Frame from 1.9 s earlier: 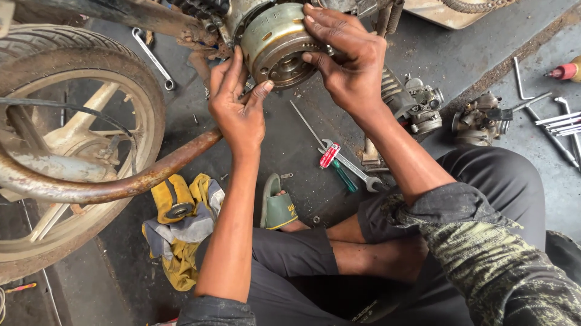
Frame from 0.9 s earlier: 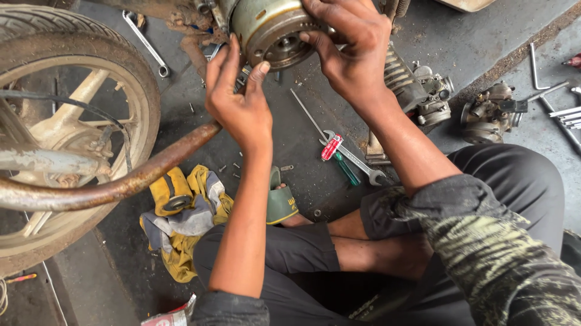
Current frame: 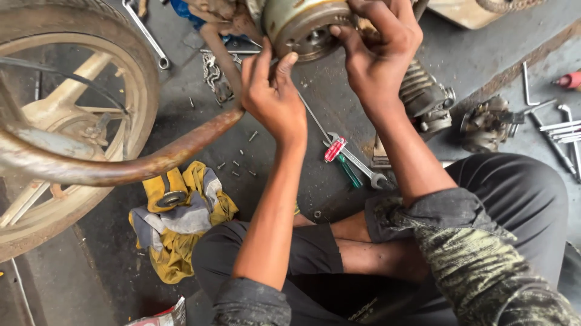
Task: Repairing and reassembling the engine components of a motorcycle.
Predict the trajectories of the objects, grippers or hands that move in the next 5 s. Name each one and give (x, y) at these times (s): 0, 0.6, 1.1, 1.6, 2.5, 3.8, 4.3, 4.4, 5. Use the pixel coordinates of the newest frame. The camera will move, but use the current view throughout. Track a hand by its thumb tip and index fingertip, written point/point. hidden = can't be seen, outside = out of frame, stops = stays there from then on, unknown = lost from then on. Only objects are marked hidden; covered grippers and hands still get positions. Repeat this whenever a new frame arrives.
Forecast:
round metal flywheel rotor: (307, 22) (304, 26) (316, 10) (295, 28) (301, 27) (312, 24) (311, 25) (312, 28) (308, 20)
left hand: (290, 52)/(267, 36) (294, 107)/(283, 85) (245, 173)/(247, 166) (249, 173)/(251, 167) (262, 172)/(267, 167) (268, 159)/(274, 155) (267, 158)/(273, 154) (267, 158)/(273, 154) (259, 157)/(266, 153)
right hand: (338, 21)/(355, 2) (325, 41)/(358, 15) outside (268, 46)/(326, 6) (302, 31)/(361, 24) (283, 28)/(367, 11) outside/(367, 35) outside/(356, 33) (283, 46)/(359, 8)

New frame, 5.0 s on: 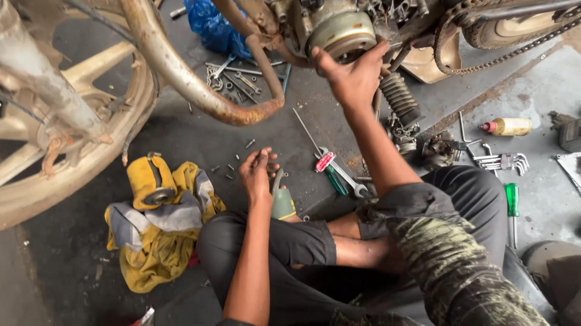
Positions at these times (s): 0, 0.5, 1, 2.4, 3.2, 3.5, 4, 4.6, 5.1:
round metal flywheel rotor: (342, 38) (341, 50) (342, 59) (348, 44) (343, 53) (343, 58) (343, 57) (349, 50) (347, 55)
left hand: (265, 150)/(270, 149) (270, 152)/(274, 151) (275, 150)/(280, 147) (270, 147)/(276, 145) (273, 145)/(278, 143) (276, 145)/(281, 144) (274, 149)/(279, 146) (275, 144)/(281, 142) (278, 146)/(283, 143)
right hand: (320, 52)/(381, 37) (325, 70)/(384, 35) (352, 38)/(388, 40) (353, 74)/(392, 48) (320, 57)/(379, 29) (335, 44)/(381, 41) (368, 40)/(342, 66) (326, 51)/(396, 24) (351, 34)/(386, 39)

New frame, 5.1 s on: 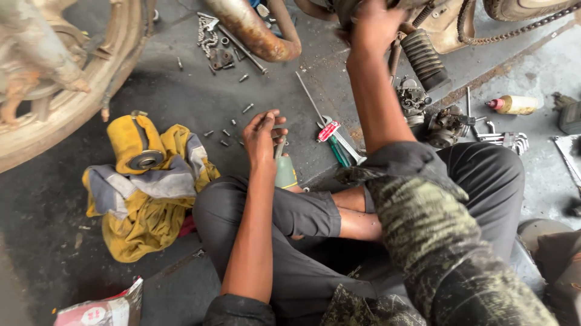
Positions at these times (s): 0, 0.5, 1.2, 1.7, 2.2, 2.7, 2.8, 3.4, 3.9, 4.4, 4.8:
round metal flywheel rotor: (356, 9) outside outside outside outside stops
blue T-handle socket wrench: hidden hidden hidden hidden hidden hidden hidden (291, 36) (291, 36) (291, 36) (305, 52)
long steel bolt: (243, 49) (243, 49) (243, 49) (243, 49) (243, 49) (243, 49) (243, 49) (243, 49) (226, 47) (210, 45) (240, 66)
left hand: (270, 115)/(276, 112) (271, 118)/(278, 115) (271, 116)/(276, 114) (274, 113)/(280, 111) (273, 110)/(278, 107) (277, 107)/(282, 106) (280, 106)/(285, 104) (288, 79)/(294, 78) (276, 76)/(283, 74) (281, 71)/(291, 71) (278, 66)/(288, 71)
right hand: outside (343, 19)/outside outside outside outside outside outside (298, 96)/(292, 91) (243, 72)/(236, 47) (229, 62)/(227, 56) (259, 44)/(254, 33)

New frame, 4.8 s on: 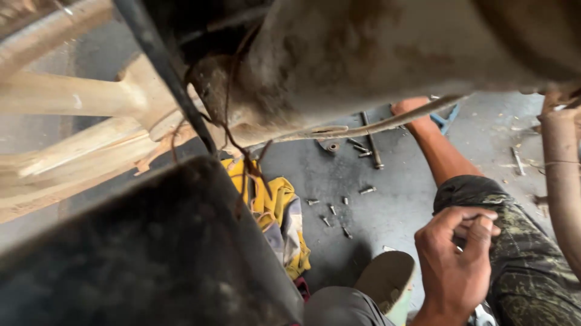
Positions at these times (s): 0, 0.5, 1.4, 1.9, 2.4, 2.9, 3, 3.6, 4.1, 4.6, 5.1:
small metal washer: hidden (415, 144) outside outside outside outside outside outside outside outside outside
blue T-handle socket wrench: (446, 123) (416, 189) stops
left hand: (488, 213)/(490, 215) (495, 213)/(496, 207) (500, 265)/(500, 255) (446, 262)/(447, 253) outside/(539, 317) outside outside outside/(538, 318) outside/(503, 289) outside/(515, 299) outside
right hand: (397, 93)/(398, 79) (409, 147)/(411, 140) outside outside outside outside/(506, 324) outside/(500, 321) (495, 312)/(476, 319) outside outside (494, 314)/(482, 322)

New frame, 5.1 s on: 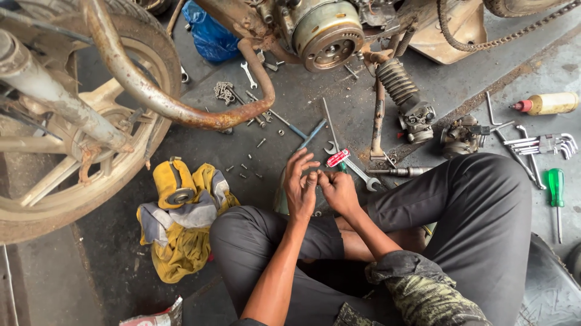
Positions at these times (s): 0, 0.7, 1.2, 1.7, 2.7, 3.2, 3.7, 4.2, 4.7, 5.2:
small metal washer: (319, 174) (325, 112) (332, 53) (330, 59) (332, 52) (334, 53) (334, 50) (333, 47) (336, 46) hidden
left hand: (315, 173)/(310, 153) (324, 170)/(320, 165) (328, 173)/(325, 168) (330, 174)/(327, 168) (331, 173)/(328, 168) (331, 173)/(328, 167) (331, 171)/(329, 165) stops
right hand: (318, 173)/(324, 184) (335, 114)/(345, 120) (324, 59)/(338, 57) (328, 60)/(337, 53) (332, 50)/(345, 67) (334, 56)/(342, 52) (334, 55)/(342, 47) (332, 51)/(340, 48) (347, 48)/(348, 59) (348, 45)/(341, 61)

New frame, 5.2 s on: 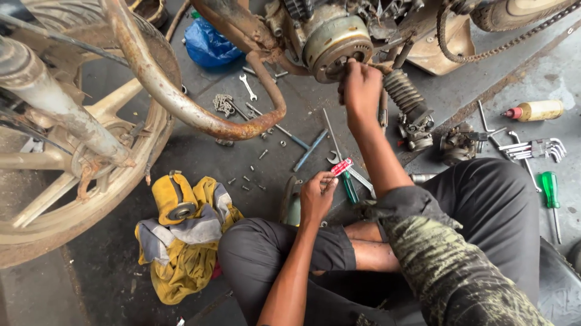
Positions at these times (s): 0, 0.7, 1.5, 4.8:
left hand: (335, 179)/(333, 174) (335, 176)/(333, 171) (333, 170)/(327, 168) (230, 310)/(223, 306)
right hand: (352, 60)/(345, 76) (342, 54)/(344, 70) (346, 51)/(349, 55) (389, 120)/(389, 125)

